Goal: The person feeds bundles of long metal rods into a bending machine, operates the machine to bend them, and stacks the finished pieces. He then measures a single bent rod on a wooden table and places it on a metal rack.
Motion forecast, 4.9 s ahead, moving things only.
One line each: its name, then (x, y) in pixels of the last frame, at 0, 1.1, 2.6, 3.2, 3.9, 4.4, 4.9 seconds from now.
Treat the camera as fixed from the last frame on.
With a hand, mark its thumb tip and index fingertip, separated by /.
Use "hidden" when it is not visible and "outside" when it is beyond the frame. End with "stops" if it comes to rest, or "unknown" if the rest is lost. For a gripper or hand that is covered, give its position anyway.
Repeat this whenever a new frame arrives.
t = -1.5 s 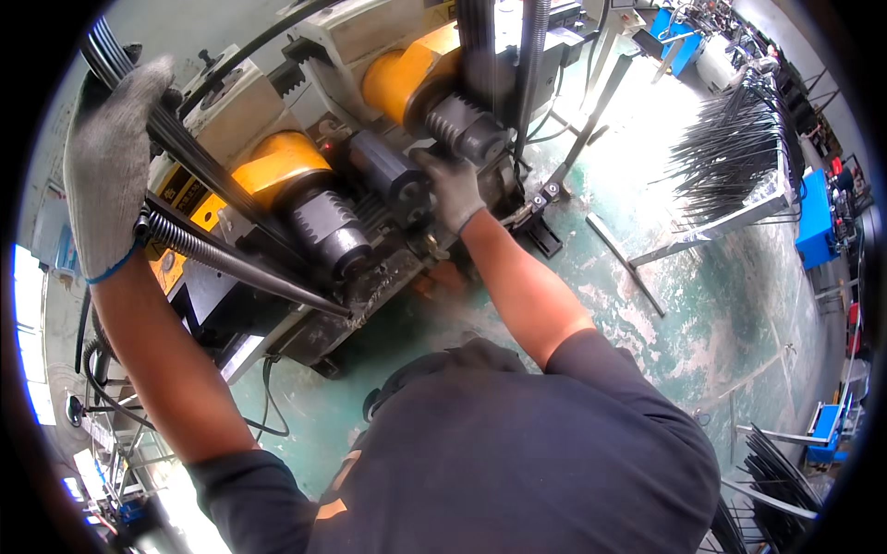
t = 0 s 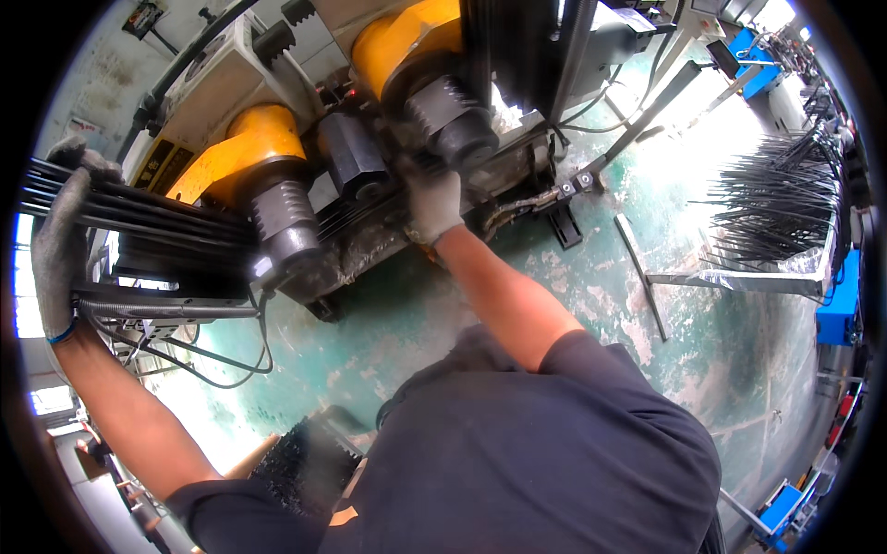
bundle of black metal rods: (377, 212) (730, 337) hidden hidden hidden hidden hidden
left hand: (83, 180)/(93, 143) (376, 428)/(382, 413) (489, 478)/(482, 474) (422, 537)/(418, 534) (398, 549)/(394, 544) outside outside
right hand: (401, 164)/(406, 157) (731, 290)/(726, 294) (584, 331)/(586, 317) (374, 516)/(354, 502) outside/(344, 550) outside/(334, 546) outside

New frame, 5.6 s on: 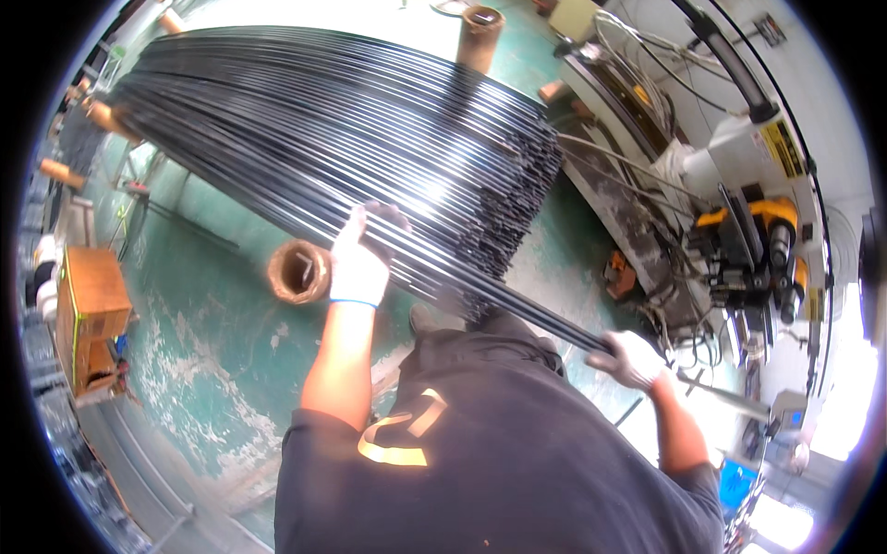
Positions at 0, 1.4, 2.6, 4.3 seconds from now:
bundle of black metal rods: (409, 249) (704, 273) (725, 230) (751, 169)
left hand: (358, 208)/(379, 209) (697, 98)/(698, 102) (675, 95)/(683, 104) (607, 32)/(615, 43)
right hand: (588, 358)/(604, 352) (732, 344)/(730, 341) (758, 288)/(756, 283) (668, 331)/(665, 327)

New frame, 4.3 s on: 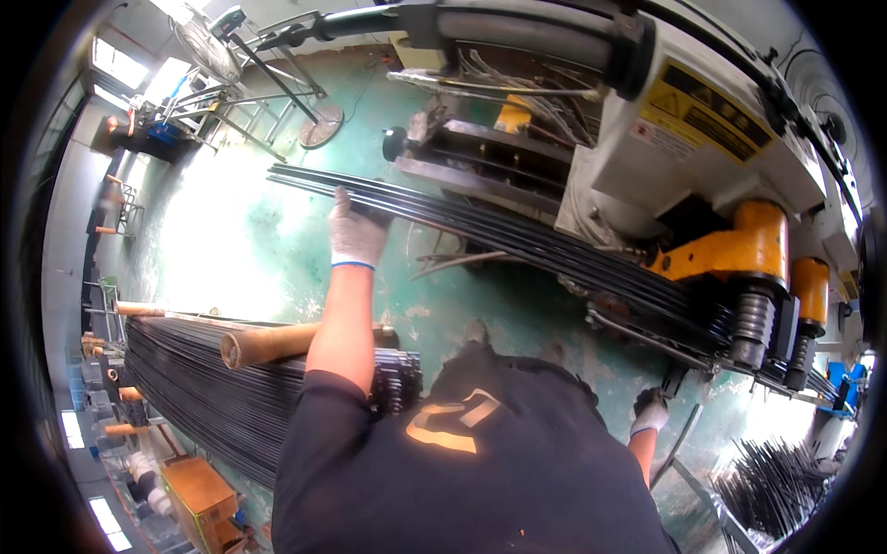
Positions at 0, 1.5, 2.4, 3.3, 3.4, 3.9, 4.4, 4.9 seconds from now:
bundle of black metal rods: (631, 281) (649, 300) (730, 331) (730, 331) (730, 331) (736, 345) (731, 346) (718, 336)
left hand: (341, 186)/(368, 177) (263, 168)/(282, 162) (510, 302)/(510, 300) (462, 236)/(490, 233) (459, 223)/(490, 216) (469, 52)/(471, 49) unknown
right hand: (654, 402)/(651, 399) (617, 411)/(609, 413) (660, 383)/(653, 388) (734, 375)/(732, 367) (753, 365)/(749, 354) (771, 330)/(763, 324) stops

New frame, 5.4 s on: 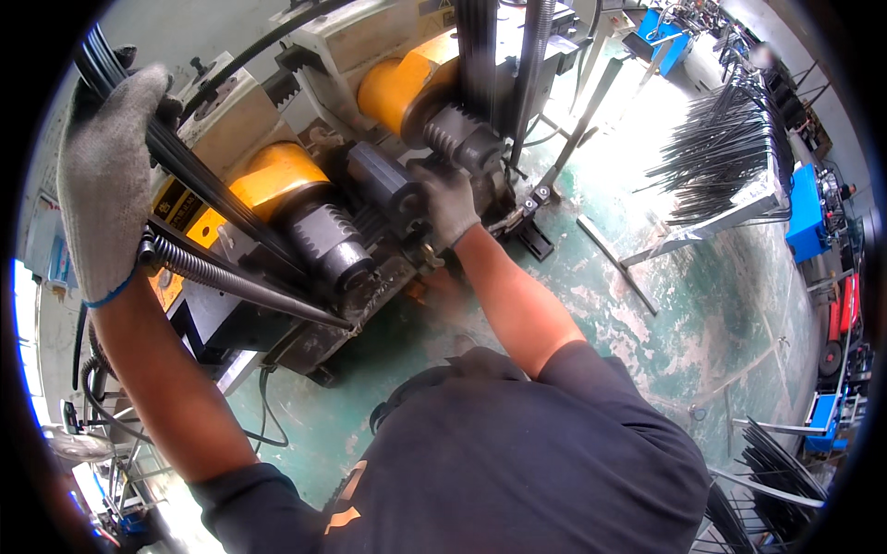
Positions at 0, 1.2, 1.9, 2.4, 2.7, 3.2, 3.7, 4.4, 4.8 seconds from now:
bundle of black metal rods: (391, 247) (386, 248) (386, 239) (389, 239) (431, 228) (675, 274) (755, 229) hidden hidden
left hand: (150, 91)/(148, 88) (140, 134)/(149, 125) (138, 164)/(133, 130) (125, 178)/(121, 154) (83, 227)/(75, 199) (463, 362)/(460, 345) (636, 290)/(635, 285) (646, 288)/(637, 281) (579, 403)/(568, 398)
right hand: (415, 171)/(416, 163) (415, 189)/(410, 184) (410, 191)/(408, 187) (404, 196)/(401, 193) (426, 206)/(422, 198) (696, 248)/(695, 253) (780, 194)/(783, 194) (727, 240)/(735, 235) (614, 300)/(613, 292)

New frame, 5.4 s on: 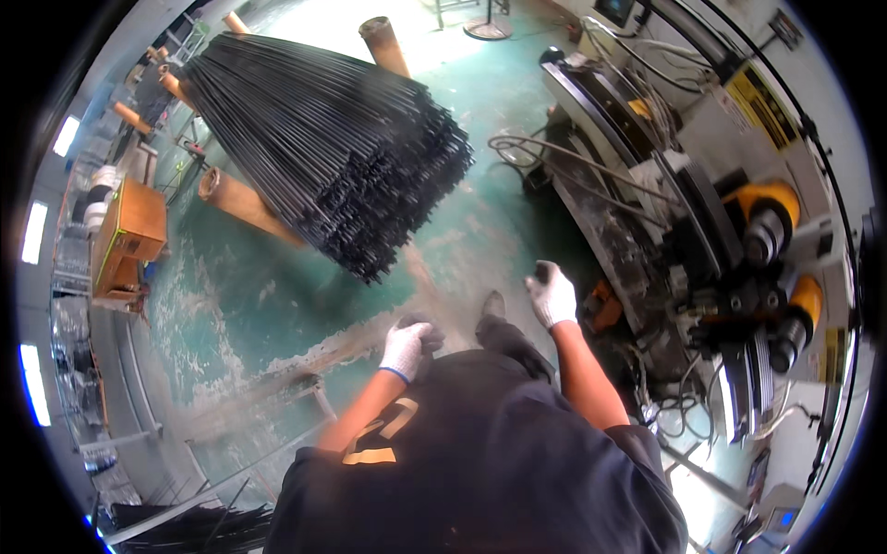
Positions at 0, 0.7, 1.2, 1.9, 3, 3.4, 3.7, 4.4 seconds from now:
bundle of black metal rods: hidden hidden hidden (302, 86) (508, 289) (595, 273) (641, 263) (679, 243)
left hand: (426, 326)/(427, 319) (354, 227)/(354, 221) (323, 210)/(324, 204) (326, 199)/(330, 193) (389, 73)/(399, 75) (601, 142)/(609, 150) (559, 27)/(578, 36) (645, 105)/(654, 120)
right hand: (530, 280)/(541, 265) (369, 118)/(397, 88) (368, 111)/(373, 114) (356, 125)/(379, 125) (671, 425)/(677, 428) (682, 368)/(684, 361) (729, 400)/(727, 393) (735, 314)/(741, 314)

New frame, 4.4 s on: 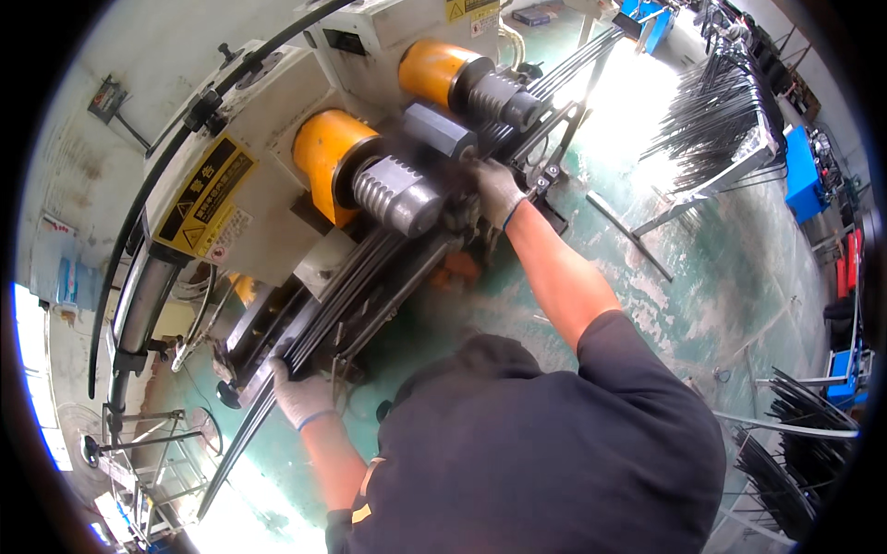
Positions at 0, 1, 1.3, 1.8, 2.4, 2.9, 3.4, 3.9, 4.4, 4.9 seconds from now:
bundle of black metal rods: (388, 247) (401, 269) (383, 267) (353, 297) (230, 409) (225, 404) (382, 252) stops
left hand: (270, 360)/(281, 344) (254, 393)/(256, 371) (263, 380)/(270, 362) (238, 428)/(244, 402) (202, 503)/(201, 490) (198, 507)/(201, 493) (274, 462)/(287, 447) (325, 383)/(334, 376) (351, 381)/(362, 377) (274, 404)/(283, 383)
right hand: (462, 176)/(457, 163) (513, 190)/(506, 187) (518, 208)/(509, 212) (500, 251)/(499, 256) (520, 292)/(520, 306) (503, 302)/(506, 312) (499, 292)/(505, 302) (503, 254)/(505, 255) (544, 328)/(548, 339) (497, 241)/(498, 241)

